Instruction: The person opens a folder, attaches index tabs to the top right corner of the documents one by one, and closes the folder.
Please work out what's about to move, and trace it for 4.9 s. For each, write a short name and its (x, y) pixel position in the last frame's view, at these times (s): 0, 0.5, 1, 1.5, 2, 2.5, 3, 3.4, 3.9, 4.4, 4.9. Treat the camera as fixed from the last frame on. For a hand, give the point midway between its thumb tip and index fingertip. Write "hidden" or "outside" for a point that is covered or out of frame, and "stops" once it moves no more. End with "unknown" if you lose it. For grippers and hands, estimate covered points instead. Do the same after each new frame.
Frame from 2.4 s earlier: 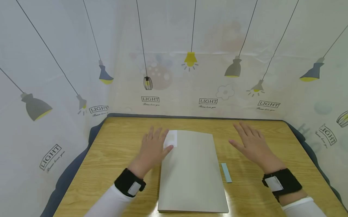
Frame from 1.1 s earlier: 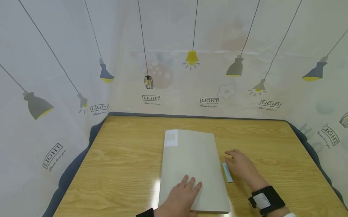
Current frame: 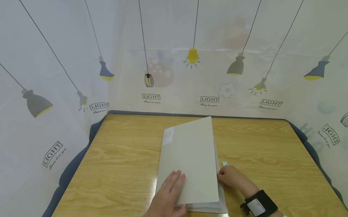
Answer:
beige document folder: (188, 165) (182, 163) (158, 168) stops
left hand: (184, 185) (174, 184) (137, 182) (103, 181) (124, 173) (148, 174) (150, 176) (150, 172) (174, 163) (184, 156) (176, 157)

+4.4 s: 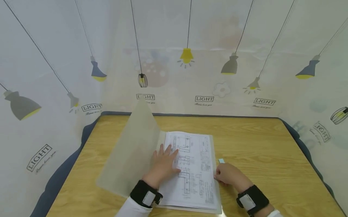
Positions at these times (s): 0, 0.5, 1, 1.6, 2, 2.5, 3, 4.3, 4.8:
light blue index tab pad: (221, 161) (221, 161) (221, 161) (221, 161) (224, 166) (223, 165) (224, 165) (195, 167) (191, 168)
left hand: (180, 157) (171, 157) stops
right hand: (216, 175) (215, 175) (216, 174) (217, 172) (223, 164) (222, 165) (224, 167) (194, 166) (194, 167)

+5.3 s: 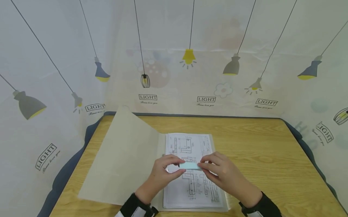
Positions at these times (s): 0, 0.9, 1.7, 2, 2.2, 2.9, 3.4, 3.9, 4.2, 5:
right hand: (198, 165) (197, 163) (195, 164) (194, 166) (192, 167) (189, 166) stops

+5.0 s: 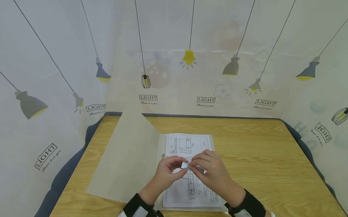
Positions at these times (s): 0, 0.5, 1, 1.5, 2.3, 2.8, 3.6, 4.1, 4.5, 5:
light blue index tab pad: (185, 166) (187, 167) (189, 169) (185, 171) (196, 201) (189, 215) hidden hidden (188, 216) (188, 216)
single light blue index tab: hidden (192, 167) (195, 169) (191, 168) (208, 152) stops
left hand: (188, 162) (187, 163) (186, 162) (183, 161) (191, 193) (192, 214) (190, 216) (195, 202) (186, 163) (175, 161)
right hand: (189, 164) (189, 162) (190, 161) (196, 156) (207, 151) (210, 149) stops

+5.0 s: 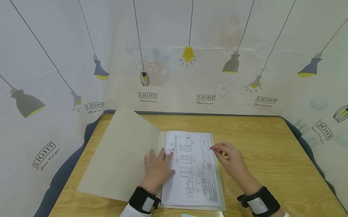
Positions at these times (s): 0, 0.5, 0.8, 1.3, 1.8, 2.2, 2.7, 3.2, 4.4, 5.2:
single light blue index tab: (209, 149) (211, 148) (214, 142) (219, 134) (210, 135) (208, 134) (208, 135) stops
right hand: (210, 148) (211, 144) (213, 139) (213, 130) (210, 130) (209, 131) (208, 131) stops

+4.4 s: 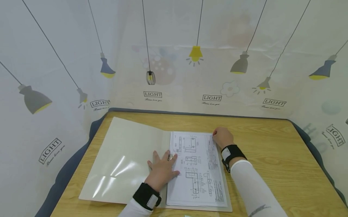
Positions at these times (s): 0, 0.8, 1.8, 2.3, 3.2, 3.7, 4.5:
right hand: (213, 135) (213, 135) (215, 138) (215, 137) (216, 137) (217, 138) (221, 141)

